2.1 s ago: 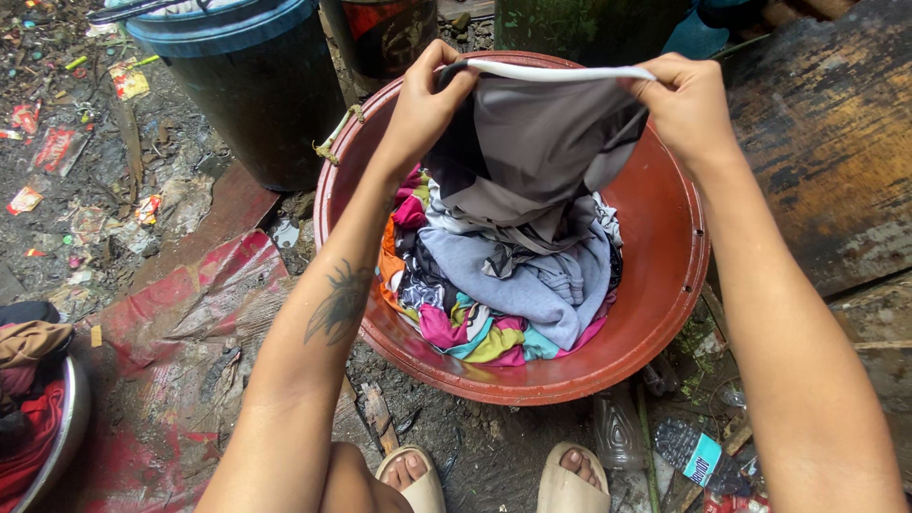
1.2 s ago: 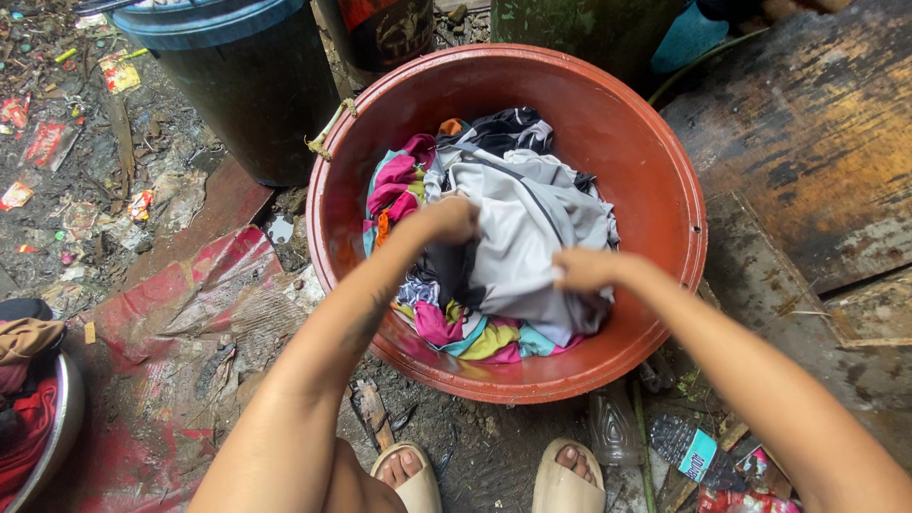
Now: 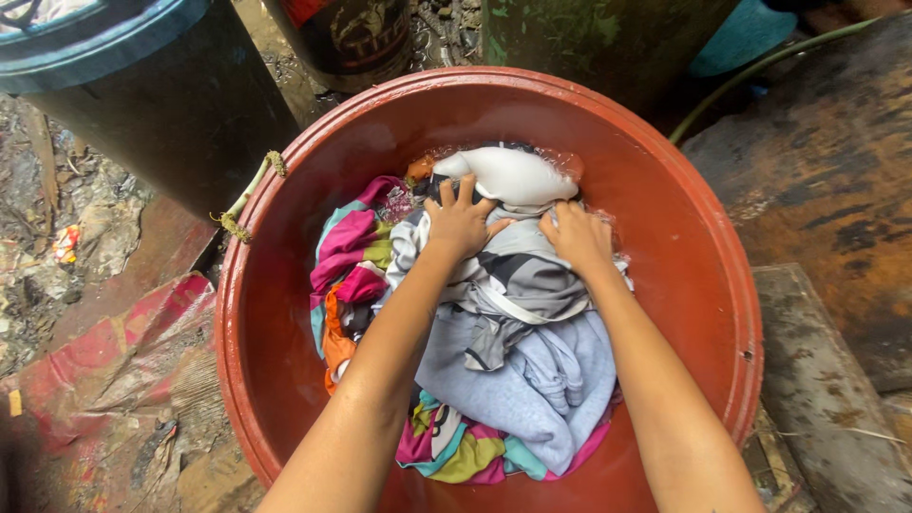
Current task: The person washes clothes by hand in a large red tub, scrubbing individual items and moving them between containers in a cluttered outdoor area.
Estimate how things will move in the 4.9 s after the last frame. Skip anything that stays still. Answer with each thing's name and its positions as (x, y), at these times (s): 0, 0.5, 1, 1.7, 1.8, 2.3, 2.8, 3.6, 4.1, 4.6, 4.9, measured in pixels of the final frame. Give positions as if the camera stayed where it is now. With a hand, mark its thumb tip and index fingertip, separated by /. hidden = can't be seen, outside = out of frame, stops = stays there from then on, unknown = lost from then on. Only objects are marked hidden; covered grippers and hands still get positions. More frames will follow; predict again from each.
grey, white and black jersey garment: (510, 192) (507, 197) (505, 201) (465, 112) (475, 117) (529, 187) (467, 187) (531, 177) (491, 195) (491, 235) (488, 237)
left hand: (510, 223)/(498, 199) (490, 211)/(477, 210) (486, 208)/(474, 211) (462, 192)/(404, 125) (437, 156)/(406, 111) (500, 196)/(528, 135) (390, 145)/(422, 127) (453, 235)/(446, 138) (426, 149)/(476, 153) (484, 175)/(532, 208) (502, 162)/(532, 197)
right hand: (541, 217)/(556, 213) (541, 225)/(549, 227) (530, 227)/(548, 212) outside outside (555, 174)/(492, 166) (558, 175)/(485, 168) (642, 113)/(618, 104) (535, 139)/(546, 153) (482, 204)/(495, 188) (442, 277)/(436, 274)

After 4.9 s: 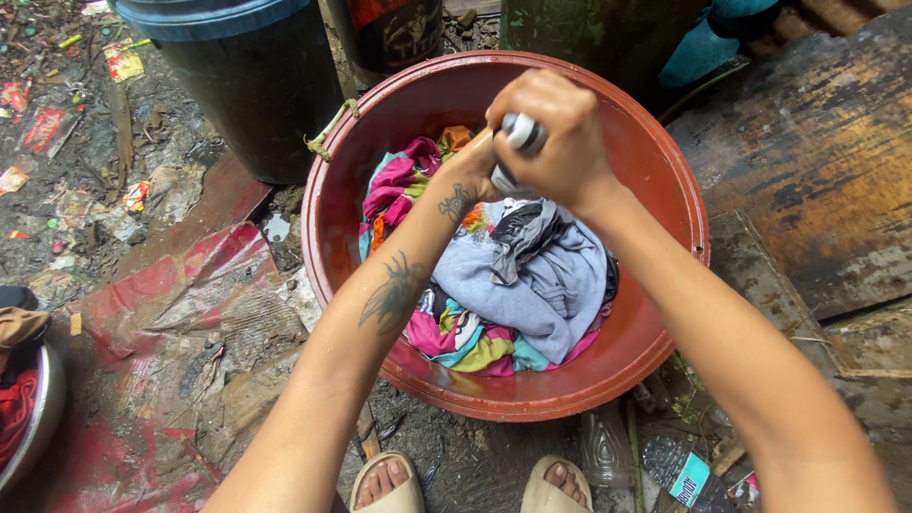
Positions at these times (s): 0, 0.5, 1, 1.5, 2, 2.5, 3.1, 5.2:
grey, white and black jersey garment: (519, 145) (551, 116) (514, 112) (513, 72) (484, 86) (281, 84) outside outside
left hand: (524, 113)/(545, 140) (596, 85)/(581, 107) (578, 111)/(579, 106) (476, 15)/(473, 47) (433, 26)/(398, 15) (176, 17)/(151, 10) outside outside
right hand: (500, 130)/(499, 119) (491, 194)/(499, 184) (479, 164)/(491, 149) (560, 36)/(564, 41) (532, 58)/(521, 66) (343, 43)/(316, 60) outside outside

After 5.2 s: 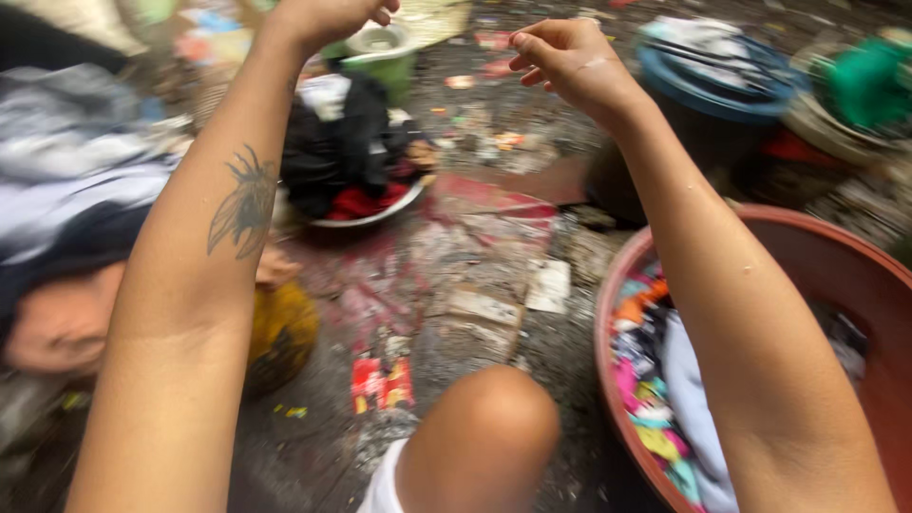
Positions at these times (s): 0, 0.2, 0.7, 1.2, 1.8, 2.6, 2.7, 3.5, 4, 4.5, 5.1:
grey, white and black jersey garment: (788, 405) (788, 405) (788, 405) (788, 419) (786, 401) (792, 392) (795, 392) outside (865, 345) (802, 390) outside
left hand: (391, 2)/(391, 3) (620, 22)/(615, 33) outside (789, 439)/(801, 404) (806, 408)/(796, 389) (791, 395)/(796, 377) (792, 397)/(797, 380) outside (892, 267)/(908, 209) (779, 370)/(816, 349) (842, 280)/(885, 271)
right hand: (518, 38)/(514, 42) (771, 74)/(753, 84) outside (845, 443)/(852, 417) (827, 410)/(831, 405) (832, 406)/(845, 402) (834, 406)/(849, 401) outside outside outside outside

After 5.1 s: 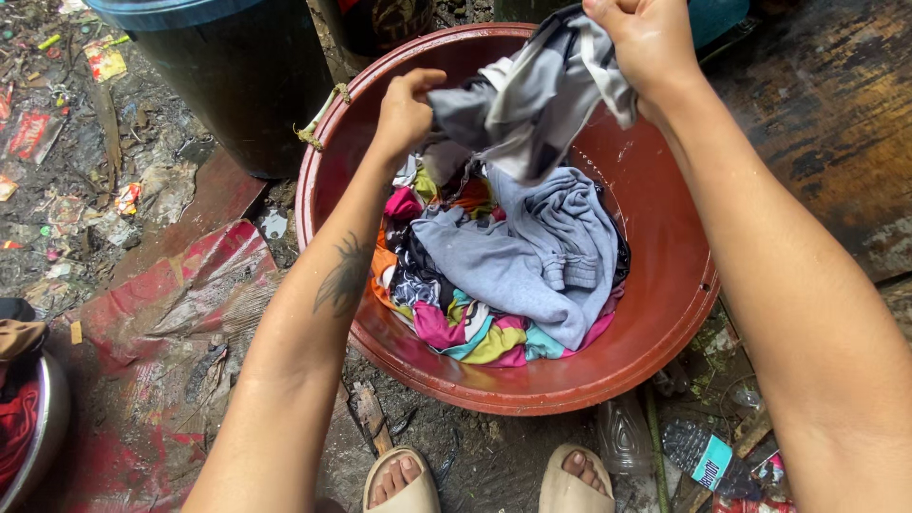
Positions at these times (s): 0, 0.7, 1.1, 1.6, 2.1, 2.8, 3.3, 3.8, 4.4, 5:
grey, white and black jersey garment: (527, 103) (532, 95) (507, 135) (465, 160) (477, 158) (504, 92) outside (552, 34) (490, 66) (492, 99)
left hand: (429, 106)/(442, 74) outside (465, 109)/(444, 51) (500, 196)/(475, 161) (481, 194)/(477, 166) (513, 75)/(509, 22) outside (499, 153)/(439, 74) (456, 11)/outside (496, 79)/(488, 48)
right hand: outside/(594, 29) outside/(610, 31) (583, 111)/(586, 99) (514, 172)/(523, 157) (521, 169)/(524, 169) (518, 19)/outside (479, 95)/(527, 34) outside (542, 150)/(519, 120) (554, 72)/(531, 60)

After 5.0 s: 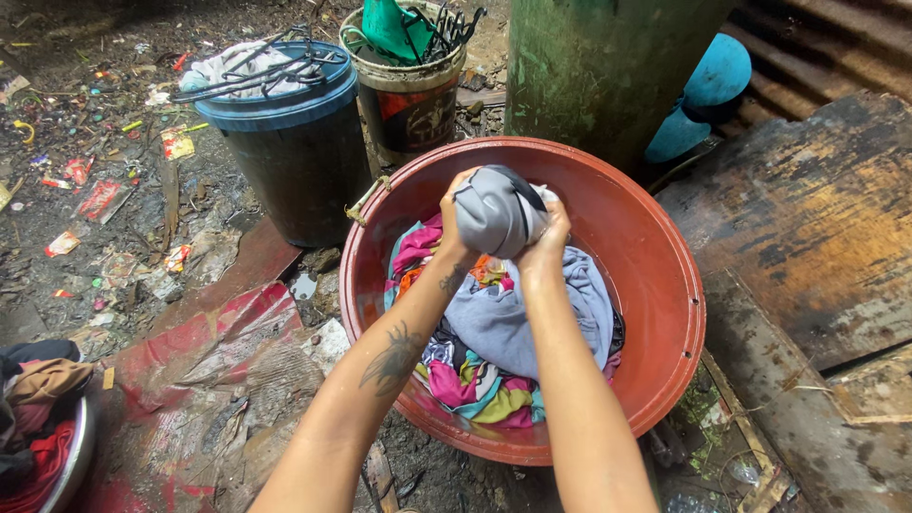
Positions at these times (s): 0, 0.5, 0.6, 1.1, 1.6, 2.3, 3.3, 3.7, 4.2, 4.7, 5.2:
grey, white and black jersey garment: (499, 211) (543, 186) (537, 181) (516, 205) (543, 247) (530, 177) (563, 132) (518, 135) (323, 107) outside hidden
left hand: (503, 198)/(498, 174) (534, 213)/(513, 160) (517, 176)/(518, 163) (486, 172)/(538, 196) (552, 249)/(548, 251) (480, 132)/(482, 131) (561, 206)/(511, 118) (523, 225)/(479, 144) (297, 183)/(303, 161) outside unknown
right hand: (548, 195)/(530, 184) (605, 160)/(586, 162) (595, 155)/(583, 158) (526, 191)/(533, 183) (503, 320)/(508, 313) (588, 185)/(583, 185) unknown

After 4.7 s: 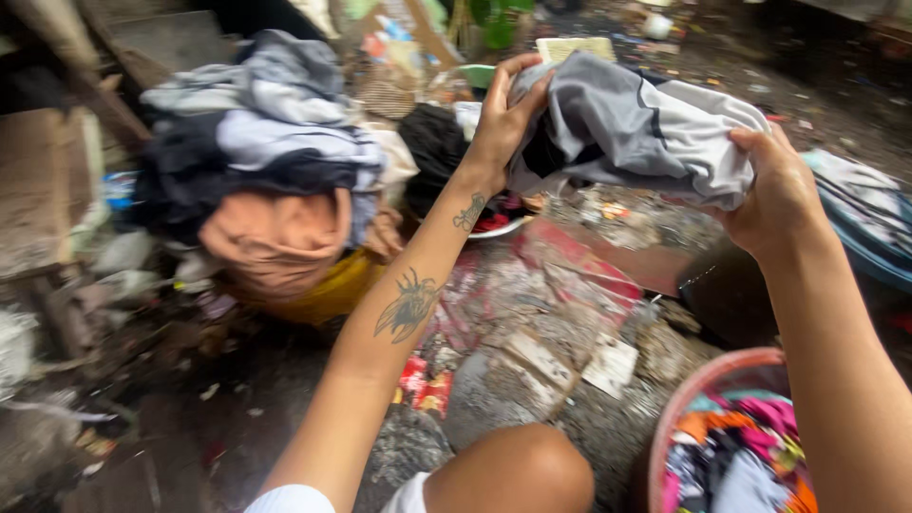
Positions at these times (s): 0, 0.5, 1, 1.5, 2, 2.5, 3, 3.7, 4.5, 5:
grey, white and black jersey garment: (634, 131) (264, 68) (261, 110) (279, 142) hidden hidden hidden hidden hidden hidden
left hand: (546, 83)/(540, 63) (168, 45)/(158, 25) (236, 124)/(228, 96) (533, 105)/(540, 90) (855, 488)/(864, 495) outside outside outside outside outside
right hand: (735, 130)/(722, 109) (360, 18)/(385, 7) (289, 106)/(281, 73) (573, 142)/(582, 130) outside outside outside outside outside unknown

